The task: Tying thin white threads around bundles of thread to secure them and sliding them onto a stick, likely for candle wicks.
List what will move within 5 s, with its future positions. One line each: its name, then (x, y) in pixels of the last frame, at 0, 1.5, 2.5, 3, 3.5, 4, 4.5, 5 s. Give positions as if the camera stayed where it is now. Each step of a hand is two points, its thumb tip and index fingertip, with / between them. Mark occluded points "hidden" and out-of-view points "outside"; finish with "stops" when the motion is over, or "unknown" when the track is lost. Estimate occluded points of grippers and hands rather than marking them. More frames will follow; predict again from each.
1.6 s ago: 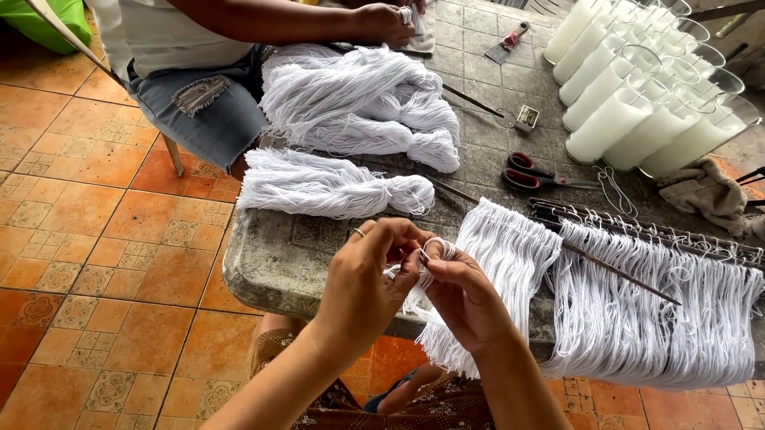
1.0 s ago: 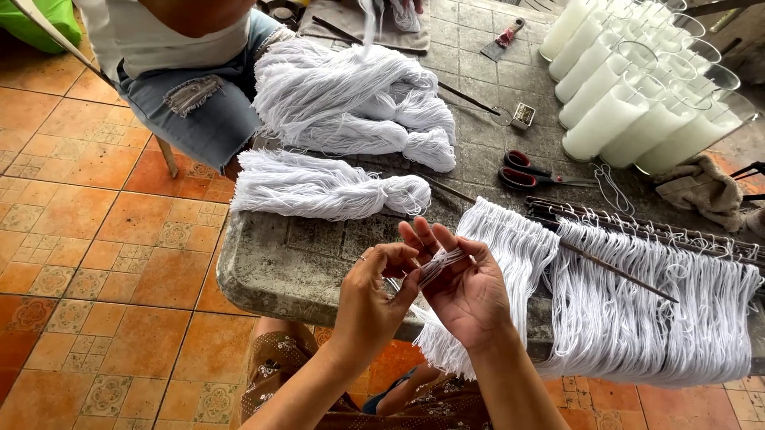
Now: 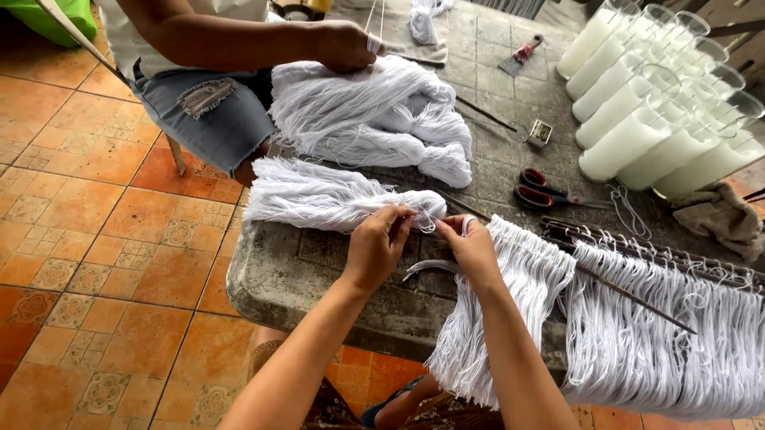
bunch of looped white wicks: (460, 251) (480, 306) (424, 293) (426, 295) (507, 263) (506, 275) (442, 275) (475, 298)
thin white thread strand: (427, 223) (377, 282) (335, 279) (333, 283) (441, 273) (411, 297) (414, 296) (393, 307)
left hand: (412, 219)/(412, 219) (305, 271)/(310, 266) (324, 277)/(313, 274) (318, 290)/(308, 285) (424, 297)/(439, 276) (383, 280)/(380, 274) (416, 317)/(425, 311) (426, 315)/(439, 304)
right hand: (430, 225)/(437, 227) (473, 261)/(481, 253) (343, 277)/(353, 277) (345, 279)/(355, 276) (452, 251)/(464, 252) (478, 274)/(489, 286) (409, 294)/(404, 285) (441, 315)/(443, 313)

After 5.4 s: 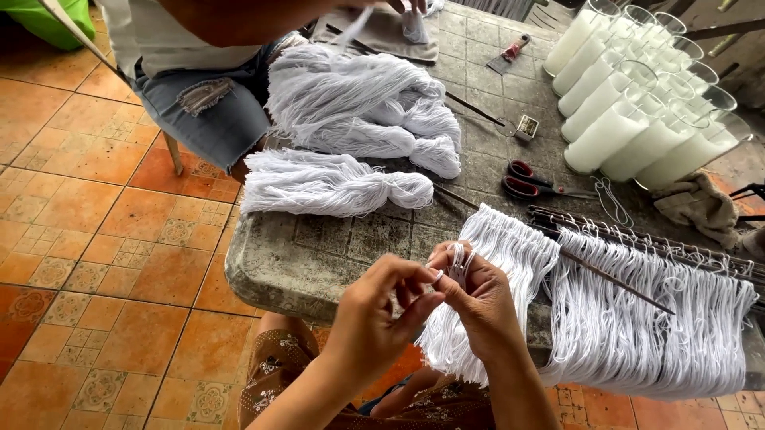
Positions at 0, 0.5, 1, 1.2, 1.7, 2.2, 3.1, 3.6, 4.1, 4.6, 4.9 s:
small tied bundle of white thread: (335, 186) (335, 186) (335, 186) (335, 186) (335, 186) (335, 186) (335, 186) (335, 186) (331, 176) (327, 173) (326, 171)
bunch of looped white wicks: (458, 260) (448, 271) (436, 274) (436, 276) (440, 279) (449, 279) (441, 278) (444, 276) (448, 248) (424, 212) (437, 211)
thin white thread strand: (433, 278) (411, 315) (423, 320) (421, 295) (421, 291) (414, 278) hidden hidden hidden hidden hidden
left hand: (433, 298)/(426, 290) (420, 281)/(430, 274) (413, 276)/(409, 280) (395, 265)/(401, 272) (394, 263)/(400, 270) (400, 268)/(400, 277) (422, 280)/(415, 271) (435, 292)/(418, 248) (383, 199)/(386, 190) (385, 193)/(392, 187) (384, 192)/(393, 186)
right hand: (436, 275)/(436, 268) (433, 288)/(432, 285) (423, 273)/(430, 280) (423, 274)/(428, 283) (423, 281)/(415, 286) (430, 284)/(417, 280) (470, 253)/(417, 236) (479, 248)/(430, 234) (460, 211)/(453, 206) (411, 199)/(412, 197) (422, 203)/(419, 197)

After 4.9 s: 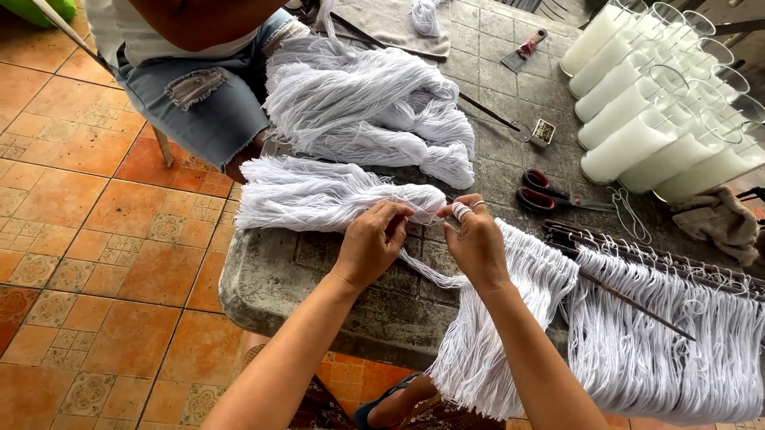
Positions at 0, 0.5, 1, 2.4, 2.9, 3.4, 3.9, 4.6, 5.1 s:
bunch of looped white wicks: (457, 239) (446, 242) outside (539, 306) (537, 305) (524, 290) (469, 315) (584, 283) (480, 294)
thin white thread strand: (433, 216) (416, 232) (486, 365) (399, 287) (393, 284) (402, 280) (427, 315) (431, 279) (429, 306)
left hand: (402, 221)/(412, 215) (400, 216)/(409, 214) (417, 232)/(425, 220) (332, 275)/(329, 271) (327, 277)/(316, 279) (350, 264)/(338, 260) (419, 304)/(423, 283) (366, 288)/(367, 291) (417, 323)/(422, 316)
right hand: (441, 228)/(438, 222) (426, 254)/(428, 258) outside (528, 293)/(529, 295) (530, 293)/(535, 298) (486, 311)/(500, 304) (422, 331)/(425, 335) (549, 277)/(560, 286) (439, 312)/(441, 304)

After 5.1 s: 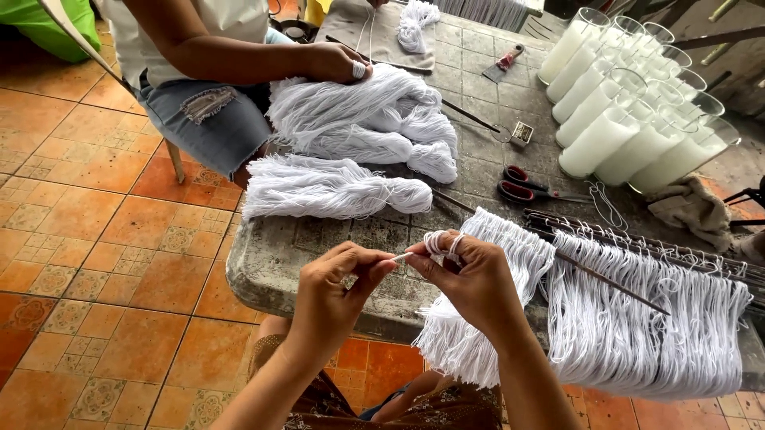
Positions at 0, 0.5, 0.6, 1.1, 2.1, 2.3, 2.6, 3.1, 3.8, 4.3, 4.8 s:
bunch of looped white wicks: (442, 246) (472, 275) (475, 275) (480, 275) (466, 274) (456, 272) (453, 280) (470, 281) (466, 279) (440, 302) (467, 283)
thin white thread strand: (400, 257) (371, 267) (374, 276) (377, 276) (439, 280) (436, 282) (431, 280) (425, 272) (427, 289) hidden hidden
left hand: (389, 270)/(395, 265) (416, 283)/(413, 286) (417, 282)/(423, 284) (429, 286)/(426, 279) (437, 281)/(437, 276) (432, 281)/(428, 285) (418, 271)/(418, 278) (405, 265)/(406, 277) (427, 297)/(416, 290) (425, 276)/(423, 261) (442, 289)/(430, 283)
right hand: (409, 263)/(411, 257) (434, 289)/(431, 285) (444, 290)/(442, 290) (448, 285)/(447, 282) (448, 276)/(433, 279) (442, 276)/(453, 291) (448, 281)/(445, 288) (447, 286)/(463, 301) (438, 293)/(440, 292) (468, 273)/(436, 271) (502, 262)/(452, 248)

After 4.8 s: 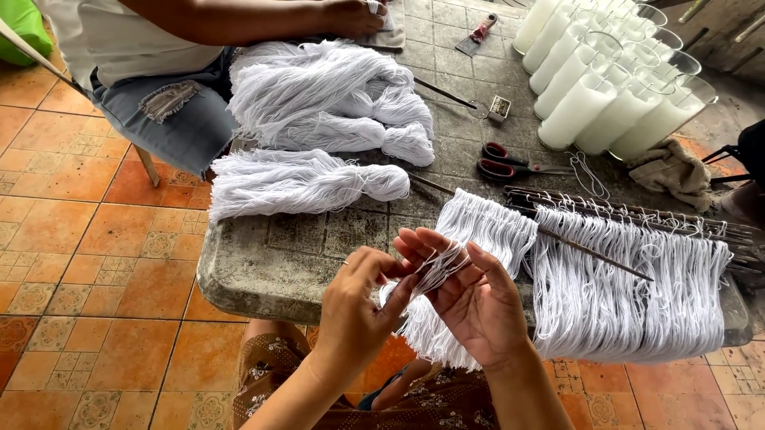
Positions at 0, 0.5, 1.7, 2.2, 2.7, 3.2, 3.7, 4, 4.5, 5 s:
small tied bundle of white thread: (307, 184) (307, 184) (302, 199) (305, 199) (308, 198) stops
bunch of looped white wicks: (436, 270) (501, 253) (432, 245) (432, 246) (494, 327) (493, 244) (490, 238) (356, 250) (358, 259) (381, 284)
thin white thread strand: hidden hidden hidden hidden (413, 269) (453, 260) (347, 267) (305, 264) (313, 255) (342, 268)
left hand: (410, 279)/(399, 272) (372, 248)/(372, 268) (361, 236)/(360, 205) (363, 235)/(361, 205) (353, 209)/(361, 188) (412, 289)/(443, 263) (276, 254)/(281, 238) (265, 257)/(271, 253) (291, 286)/(305, 285) (347, 275)/(356, 271)
right hand: (469, 246)/(419, 234) (587, 215)/(557, 203) (406, 219)/(412, 222) (404, 219)/(412, 223) (508, 294)/(515, 283) (457, 265)/(471, 268) (457, 257)/(469, 248) (326, 274)/(333, 261) (325, 268)/(323, 271) (349, 292)/(348, 293)

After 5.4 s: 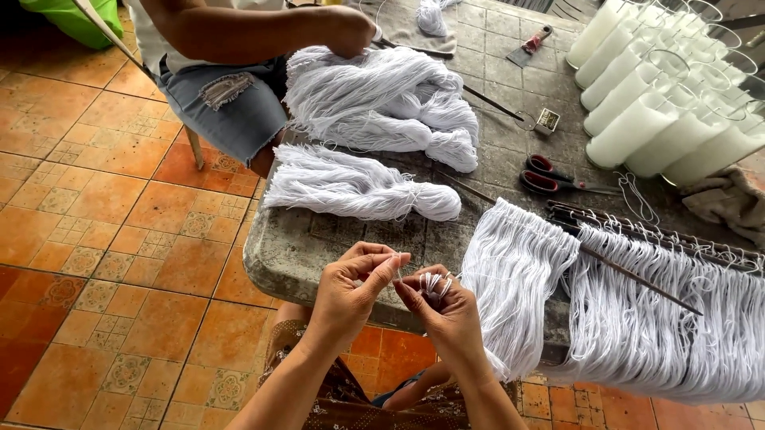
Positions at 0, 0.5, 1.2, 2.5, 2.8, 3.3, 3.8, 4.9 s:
bunch of looped white wicks: (435, 284) (563, 265) (478, 245) (499, 261) (499, 263) (515, 269) (509, 274) (460, 278)
thin white thread strand: (399, 268) (436, 261) (429, 252) (461, 264) (467, 261) (490, 272) (467, 270) hidden
left hand: (398, 262)/(409, 256) (385, 280)/(396, 284) (422, 262)/(422, 257) (457, 264)/(445, 265) (456, 269)/(465, 264) (489, 271)/(484, 274) (454, 255)/(453, 264) (459, 287)/(453, 276)
right hand: (400, 288)/(397, 285) (521, 249)/(530, 252) (436, 260)/(434, 250) (460, 273)/(462, 267) (472, 272)/(472, 270) (495, 266)/(499, 280) (491, 281)/(489, 285) (488, 260)/(453, 243)

